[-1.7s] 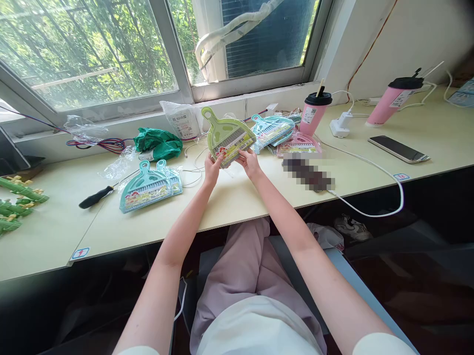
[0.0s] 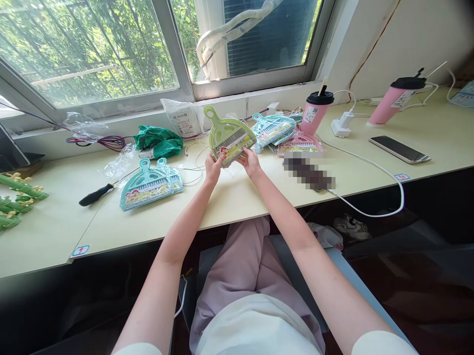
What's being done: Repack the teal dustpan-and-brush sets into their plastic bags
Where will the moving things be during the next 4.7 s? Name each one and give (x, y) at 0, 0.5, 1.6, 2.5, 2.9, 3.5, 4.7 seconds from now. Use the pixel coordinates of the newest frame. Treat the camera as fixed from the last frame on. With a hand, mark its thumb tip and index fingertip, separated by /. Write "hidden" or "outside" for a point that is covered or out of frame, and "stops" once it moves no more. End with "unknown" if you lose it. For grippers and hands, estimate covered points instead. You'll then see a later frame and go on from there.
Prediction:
bagged light green dustpan set: (230, 138) (230, 138) (230, 139) (202, 145) (215, 150) (226, 149) (231, 144)
left hand: (226, 153)/(219, 152) (227, 152)/(221, 150) (226, 153)/(220, 151) (196, 156)/(192, 154) (204, 160)/(200, 159) (218, 163)/(217, 160) (227, 163)/(212, 140)
right hand: (242, 148)/(242, 147) (243, 148)/(243, 147) (243, 148)/(242, 147) (236, 151)/(229, 140) (235, 150)/(233, 153) (244, 143)/(242, 144) (248, 151)/(251, 148)

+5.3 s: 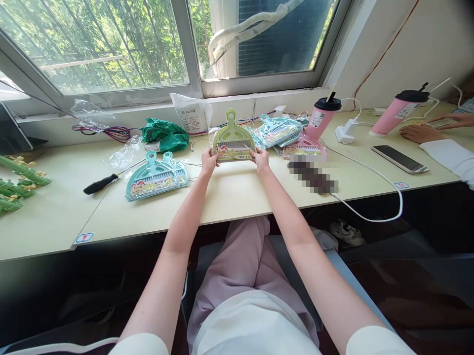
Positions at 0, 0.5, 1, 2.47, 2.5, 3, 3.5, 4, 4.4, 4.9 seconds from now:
bagged light green dustpan set: (233, 142) (233, 145) (171, 134) (168, 150) stops
teal dustpan: (248, 140) (248, 140) (248, 140) (243, 139) (243, 140) (247, 153) (247, 154) (240, 145) (239, 150) (233, 149)
small teal brush: hidden hidden (247, 142) (242, 141) (243, 142) (243, 157) (241, 155) (235, 147) (235, 150) (228, 150)
colorful paper label card: hidden hidden (247, 149) (239, 148) (240, 148) (242, 165) (241, 166) (235, 161) (233, 163) (229, 160)
clear plastic bag: hidden hidden (247, 142) (242, 141) (242, 142) (243, 158) (241, 156) (236, 149) (235, 152) (229, 151)
left hand: (221, 154)/(219, 150) (224, 150)/(222, 151) (161, 148)/(161, 149) (162, 150)/(154, 139) (161, 149)/(154, 138) (231, 153)/(228, 159) (233, 167)/(228, 163) (232, 164)/(229, 155) (229, 154)/(230, 151) (221, 151)/(221, 151)
right hand: (248, 150)/(249, 148) (248, 148)/(249, 148) (243, 148)/(240, 150) (241, 156)/(243, 144) (241, 155)/(244, 144) (244, 165)/(245, 151) (245, 164)/(248, 145) (244, 158)/(240, 152) (241, 162)/(239, 161) (240, 162)/(238, 165)

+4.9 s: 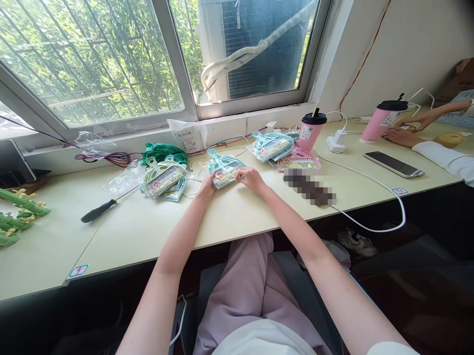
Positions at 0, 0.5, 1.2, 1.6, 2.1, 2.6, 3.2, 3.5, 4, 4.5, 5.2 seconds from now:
teal dustpan: (226, 171) (223, 168) (226, 160) (229, 162) (230, 167) (230, 168) (228, 169) (225, 171) (223, 181) (225, 174) (231, 171)
small teal brush: (224, 168) (222, 165) (224, 157) (227, 159) (228, 163) (228, 166) (226, 167) (223, 168) (221, 180) (222, 174) (228, 169)
colorful paper label card: (227, 177) (226, 174) (232, 166) (234, 170) (236, 174) (238, 175) (237, 176) (235, 176) (235, 183) (237, 177) (243, 170)
clear plastic bag: (225, 169) (223, 166) (225, 157) (228, 159) (230, 164) (229, 165) (227, 166) (222, 166) (217, 177) (214, 168) (209, 162)
right hand: (237, 179)/(236, 182) (238, 176)/(235, 178) (238, 168)/(238, 170) (236, 168)/(243, 172) (238, 172)/(242, 172) (239, 173)/(242, 173) (237, 176)/(242, 176) (235, 176)/(237, 177) (232, 182)/(237, 184) (235, 178)/(238, 179) (241, 167)/(244, 167)

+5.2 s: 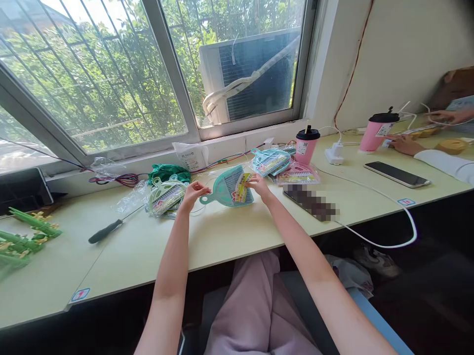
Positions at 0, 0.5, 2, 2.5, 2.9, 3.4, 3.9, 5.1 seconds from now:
teal dustpan: (231, 187) (245, 176) (234, 195) (241, 202) (235, 200) (228, 199) (224, 195) (238, 197)
small teal brush: (229, 186) (243, 176) (233, 194) (240, 198) (281, 175) (262, 197) (264, 195) (237, 193)
colorful paper label card: (241, 187) (256, 175) hidden hidden (244, 201) (244, 201) (244, 201) hidden
clear plastic bag: (208, 181) (177, 173) (193, 202) stops
left hand: (211, 188)/(204, 190) (172, 185)/(168, 185) (222, 183)/(224, 185) (233, 185)/(235, 188) unknown
right hand: (241, 184)/(244, 183) (254, 173)/(260, 176) (241, 184)/(237, 183) (242, 182)/(242, 190) (282, 161)/(274, 169) (266, 180)/(266, 182) (268, 181)/(268, 181) (238, 181)/(241, 182)

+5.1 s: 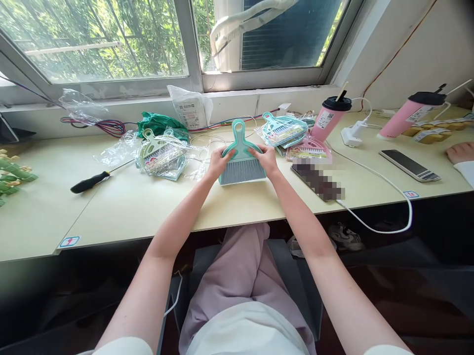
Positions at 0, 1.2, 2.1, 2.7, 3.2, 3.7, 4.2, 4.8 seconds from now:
teal dustpan: (241, 165) (219, 146) (227, 146) (229, 150) (238, 148) (236, 145) (240, 146) (240, 146)
small teal brush: (241, 161) (217, 144) (224, 144) (227, 149) (235, 146) stops
colorful paper label card: hidden (251, 163) (260, 155) (263, 149) (254, 151) (248, 152) (252, 153) (252, 154)
left hand: (238, 149)/(230, 159) (212, 144)/(205, 141) (225, 148)/(218, 145) (227, 147)/(219, 144) (238, 148)/(230, 141) (237, 148)/(226, 140) (248, 158)/(237, 143) (246, 162)/(236, 145)
right hand: (245, 147)/(247, 149) (254, 165)/(254, 157) (260, 145)/(260, 148) (253, 152)/(259, 151) (252, 144)/(256, 150) (249, 146)/(249, 147) (248, 147)/(250, 148) (248, 148)/(255, 145)

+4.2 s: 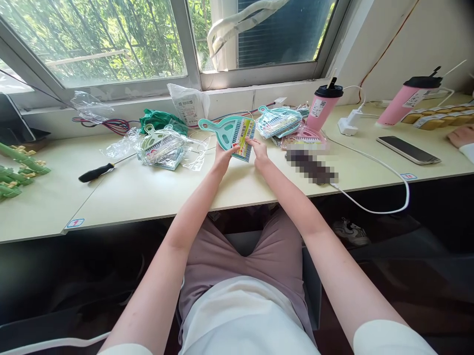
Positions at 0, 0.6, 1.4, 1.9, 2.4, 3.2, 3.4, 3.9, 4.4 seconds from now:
teal dustpan: (235, 135) (234, 135) (236, 136) (236, 135) (247, 128) (248, 136) (241, 143) (241, 145) (242, 130)
small teal brush: (232, 133) (231, 133) (233, 134) (233, 133) (244, 126) (245, 134) (238, 142) (238, 144) (240, 128)
colorful paper label card: (243, 137) (243, 138) (245, 140) (245, 139) (255, 132) (257, 137) (251, 142) (249, 145) (251, 135)
clear plastic bag: (193, 154) (193, 154) (193, 154) (193, 154) (193, 154) (212, 141) (206, 139) (198, 119) (224, 108)
left hand: (241, 145)/(231, 132) (239, 148)/(230, 133) (238, 149)/(230, 131) (239, 149)/(233, 132) (226, 137)/(220, 131) (211, 151)/(216, 147) (202, 148)/(205, 141) (198, 139)/(201, 139) (234, 137)/(223, 129)
right hand: (243, 136)/(245, 138) (243, 137)/(250, 135) (241, 139)/(244, 138) (242, 138)/(246, 138) (252, 132)/(254, 132) (253, 139)/(256, 136) (250, 145)/(251, 142) (248, 146)/(250, 142) (247, 136)/(252, 134)

